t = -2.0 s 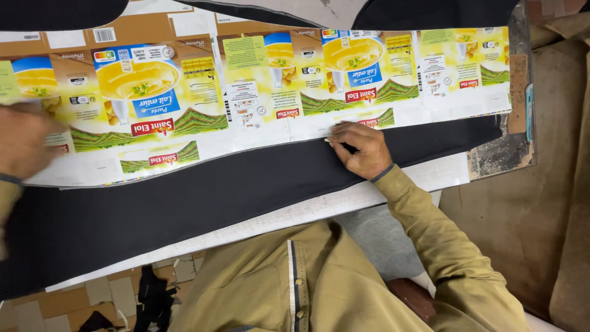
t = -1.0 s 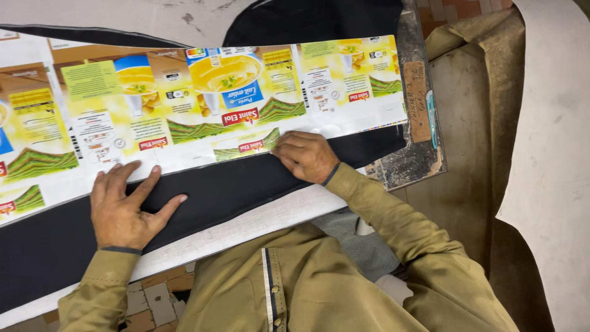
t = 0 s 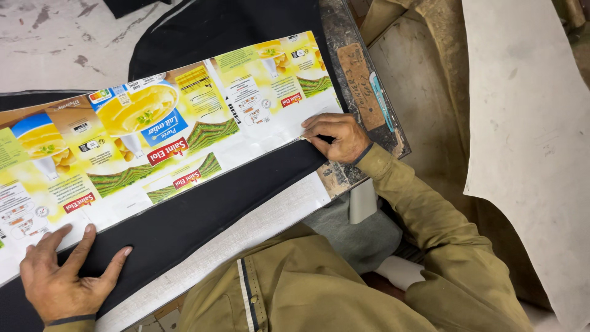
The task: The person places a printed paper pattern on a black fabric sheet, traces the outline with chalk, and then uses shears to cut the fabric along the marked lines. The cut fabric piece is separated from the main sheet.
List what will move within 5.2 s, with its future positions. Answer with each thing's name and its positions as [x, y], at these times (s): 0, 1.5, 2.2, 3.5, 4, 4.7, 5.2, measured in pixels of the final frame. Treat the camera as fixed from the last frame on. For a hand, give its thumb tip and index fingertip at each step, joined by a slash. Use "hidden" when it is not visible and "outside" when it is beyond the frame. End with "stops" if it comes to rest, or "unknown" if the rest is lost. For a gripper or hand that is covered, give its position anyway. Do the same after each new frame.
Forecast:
printed paper pattern: [60, 171] [60, 171] [48, 158] [55, 161] [50, 168] [576, 48] [571, 73]
small white chalk piece: [303, 137] [261, 119] hidden hidden hidden hidden hidden
left hand: [122, 257]/[92, 238] [100, 233]/[88, 218] outside unknown
right hand: [310, 142]/[309, 136] [260, 108]/[253, 118] [213, 166]/[217, 153] [264, 145]/[253, 149] [210, 144]/[211, 152] outside [581, 204]/[560, 202]

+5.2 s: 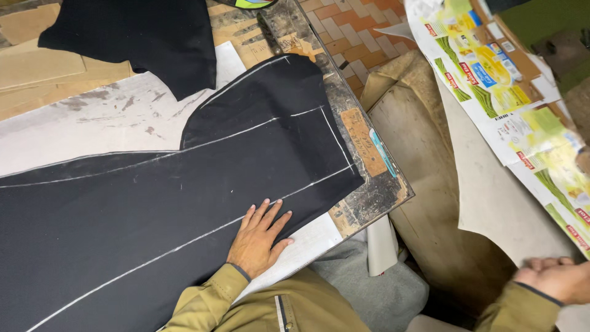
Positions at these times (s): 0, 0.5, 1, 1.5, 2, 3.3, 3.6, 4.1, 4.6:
printed paper pattern: [535, 138] [538, 160] stops
large black fabric sheet: [83, 231] [83, 231] [83, 231] [83, 231] [83, 231] [83, 231] [83, 231] [202, 201] [186, 208]
large metal shears: [269, 35] [269, 35] [269, 35] [251, 31] outside [349, 227] [380, 223] [396, 242] [375, 228]
left hand: [293, 241]/[289, 212] [292, 242]/[295, 214] [290, 237]/[293, 212] [287, 236]/[290, 211] [285, 243]/[288, 217] [355, 183]/[363, 195] [367, 209]/[360, 185] [351, 206]/[350, 199] [349, 208]/[349, 198]
right hand: [583, 258]/[561, 256] [340, 181]/[351, 191] [309, 110]/[313, 105] [236, 51]/[247, 29] outside [376, 267]/[372, 258] [392, 252]/[403, 254] [410, 264]/[422, 270] [385, 243]/[391, 251]

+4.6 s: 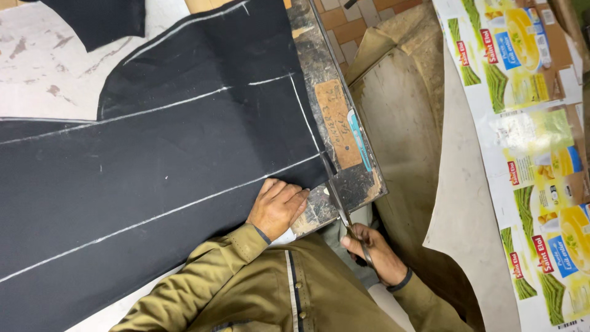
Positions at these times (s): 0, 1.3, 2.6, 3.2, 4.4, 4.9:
large black fabric sheet: [101, 189] [79, 188] stops
large metal shears: [342, 212] [340, 207] [332, 187] [326, 161] [314, 137] [313, 135]
right hand: [343, 240]/[350, 246] [337, 231]/[345, 240] [324, 209]/[338, 219] [319, 181]/[330, 190] [312, 161]/[321, 171] [313, 158]/[322, 171]

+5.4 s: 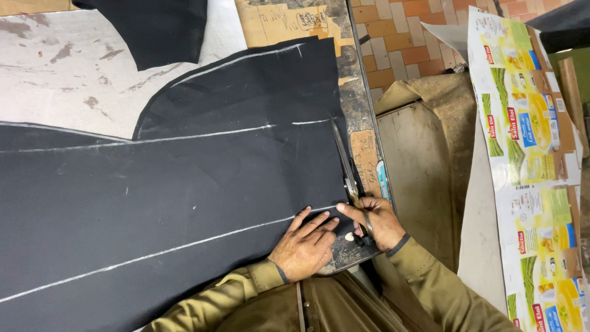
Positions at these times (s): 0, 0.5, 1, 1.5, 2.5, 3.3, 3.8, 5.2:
large metal shears: [351, 187] [382, 188] [394, 123] [373, 111] [366, 114] [352, 112] [350, 112] [299, 115]
left hand: [329, 250]/[328, 239] [342, 221]/[330, 212] [338, 159]/[324, 151] [338, 154]/[331, 154] [337, 154]/[332, 152] [341, 154]/[336, 155] [335, 154]/[336, 154] [334, 154]/[334, 156]
right hand: [342, 208]/[348, 215] [386, 205]/[396, 213] [412, 144]/[427, 138] [398, 127]/[405, 114] [387, 132]/[405, 111] [374, 131]/[383, 117] [372, 130]/[381, 118] [317, 133]/[332, 119]

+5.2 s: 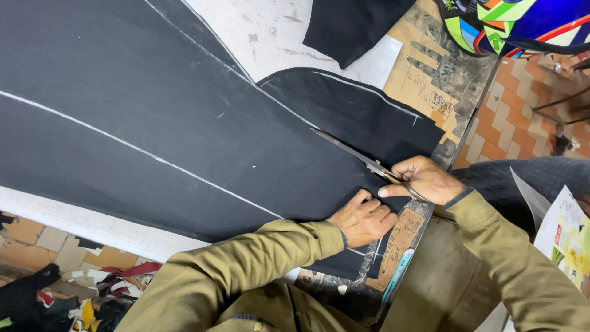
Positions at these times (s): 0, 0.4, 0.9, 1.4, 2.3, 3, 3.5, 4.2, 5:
large metal shears: [378, 169] [372, 166] [354, 153] [338, 146] [324, 135] [310, 126] [286, 110] [268, 102] [248, 83]
left hand: [385, 220]/[384, 221] [385, 219]/[383, 221] [388, 220]/[382, 220] [382, 217]/[383, 214] [197, 120]/[150, 32] [192, 117]/[143, 26] [187, 114]/[136, 23] [83, 36]/outside [77, 33]/outside
right hand: [381, 193]/[401, 192] [375, 191]/[396, 189] [358, 179]/[379, 178] [341, 173]/[361, 171] [326, 163]/[347, 164] [314, 159]/[337, 154] [287, 141]/[310, 139] [269, 130]/[294, 132] [247, 113]/[272, 114]

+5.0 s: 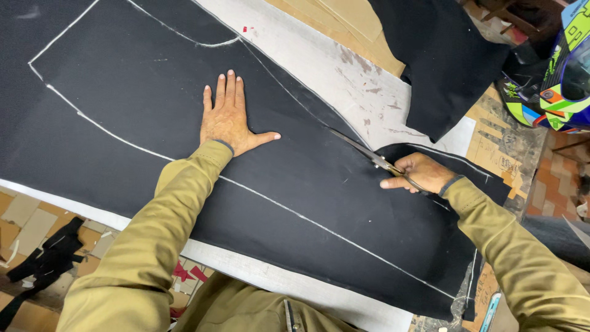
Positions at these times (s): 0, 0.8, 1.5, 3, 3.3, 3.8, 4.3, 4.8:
large metal shears: [380, 162] [361, 149] [345, 139] [302, 106] [299, 102] [285, 92] [269, 76] [258, 67]
left hand: [284, 138]/[239, 72] [278, 136]/[233, 71] [279, 136]/[233, 71] [209, 89]/[169, 15] [208, 89]/[169, 17] [205, 89]/[167, 18] stops
right hand: [381, 185]/[399, 186] [361, 171]/[378, 173] [346, 164]/[365, 164] [299, 128]/[317, 133] [293, 122]/[311, 130] [279, 114]/[298, 120] [261, 95]/[285, 106] [247, 84]/[274, 98]

